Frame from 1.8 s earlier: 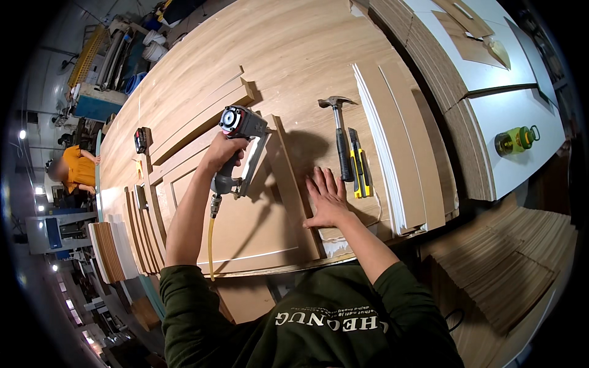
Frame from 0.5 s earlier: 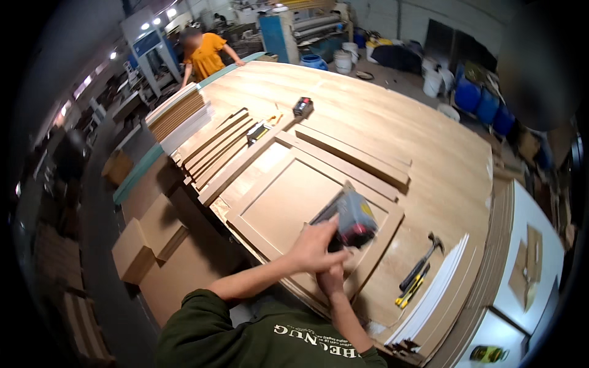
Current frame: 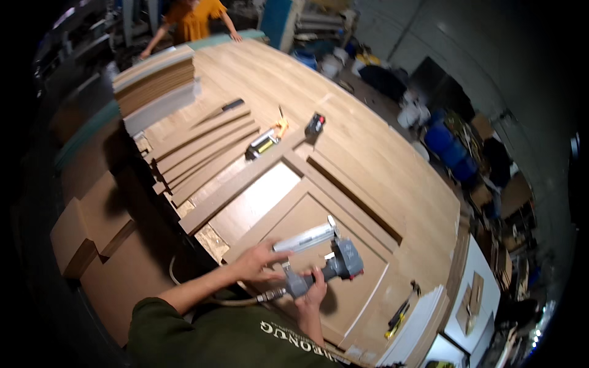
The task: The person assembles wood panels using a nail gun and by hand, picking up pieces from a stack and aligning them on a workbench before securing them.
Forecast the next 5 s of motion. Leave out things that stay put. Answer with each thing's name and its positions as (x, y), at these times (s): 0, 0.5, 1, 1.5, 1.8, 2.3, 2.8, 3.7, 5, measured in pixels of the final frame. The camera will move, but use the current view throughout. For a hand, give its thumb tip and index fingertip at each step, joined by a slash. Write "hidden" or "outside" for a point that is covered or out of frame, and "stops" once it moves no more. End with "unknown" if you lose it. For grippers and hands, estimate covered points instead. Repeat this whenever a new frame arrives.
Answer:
gray pneumatic nail gun: (318, 260) (303, 234) (303, 243) (304, 254) (304, 249) stops
left hand: (282, 276)/(293, 251) (253, 239)/(245, 225) (268, 157)/(269, 159) (267, 155)/(264, 152) (267, 155)/(264, 150) (265, 150)/(261, 144) (266, 157)/(264, 155) (261, 150)/(262, 151) (263, 150)/(263, 149)
right hand: (317, 267)/(314, 270) (302, 244)/(300, 246) (305, 252)/(307, 254) (308, 259)/(310, 261) (306, 254)/(312, 256) (304, 252)/(308, 253) (303, 253)/(307, 254) (304, 259)/(310, 261) (303, 258)/(308, 260)

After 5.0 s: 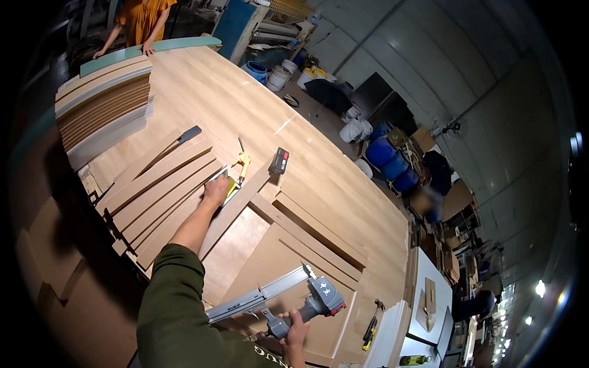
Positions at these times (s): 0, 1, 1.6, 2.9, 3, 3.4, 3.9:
gray pneumatic nail gun: (290, 300) (289, 297) (289, 300) (276, 294) (277, 293) (288, 295) (284, 292)
yellow-green strip of nails: hidden hidden hidden (249, 235) (254, 243) (287, 273) (286, 273)
left hand: (222, 187)/(221, 185) (237, 190)/(235, 186) (228, 180)/(228, 183) (244, 241)/(243, 243) (251, 250)/(252, 249) (276, 283)/(280, 275) (276, 278)/(279, 273)
right hand: (292, 309)/(296, 310) (291, 307)/(294, 308) (292, 310)/(296, 310) (268, 312)/(269, 305) (269, 312)/(269, 306) (267, 311)/(269, 303) (266, 308)/(266, 301)

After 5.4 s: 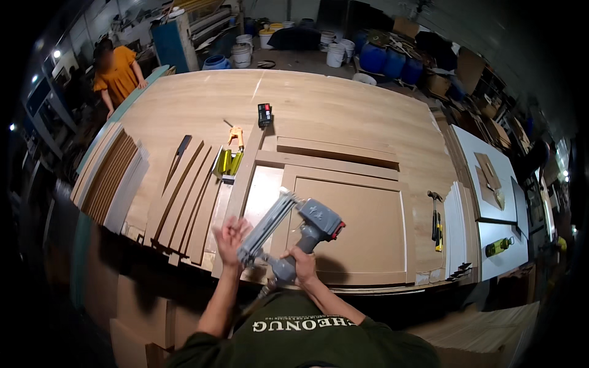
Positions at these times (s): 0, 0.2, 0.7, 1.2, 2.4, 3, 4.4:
gray pneumatic nail gun: (293, 232) (297, 227) (265, 231) (296, 266) (370, 225) stops
tan fiberboard strip: (409, 232) (409, 232) (409, 232) (409, 232) (406, 223) (405, 221) (416, 221)
left hand: (210, 234)/(228, 224) (239, 227)/(249, 222) (270, 250)/(270, 241) (283, 285)/(279, 273) (389, 246)/(379, 229) (381, 219)/(375, 211) (408, 199)/(401, 193)
right hand: (292, 246)/(290, 246) (294, 247)/(296, 243) (263, 280)/(262, 258) (407, 239)/(411, 234) (394, 231)/(396, 218) (397, 231)/(398, 222) (406, 228)/(406, 223)

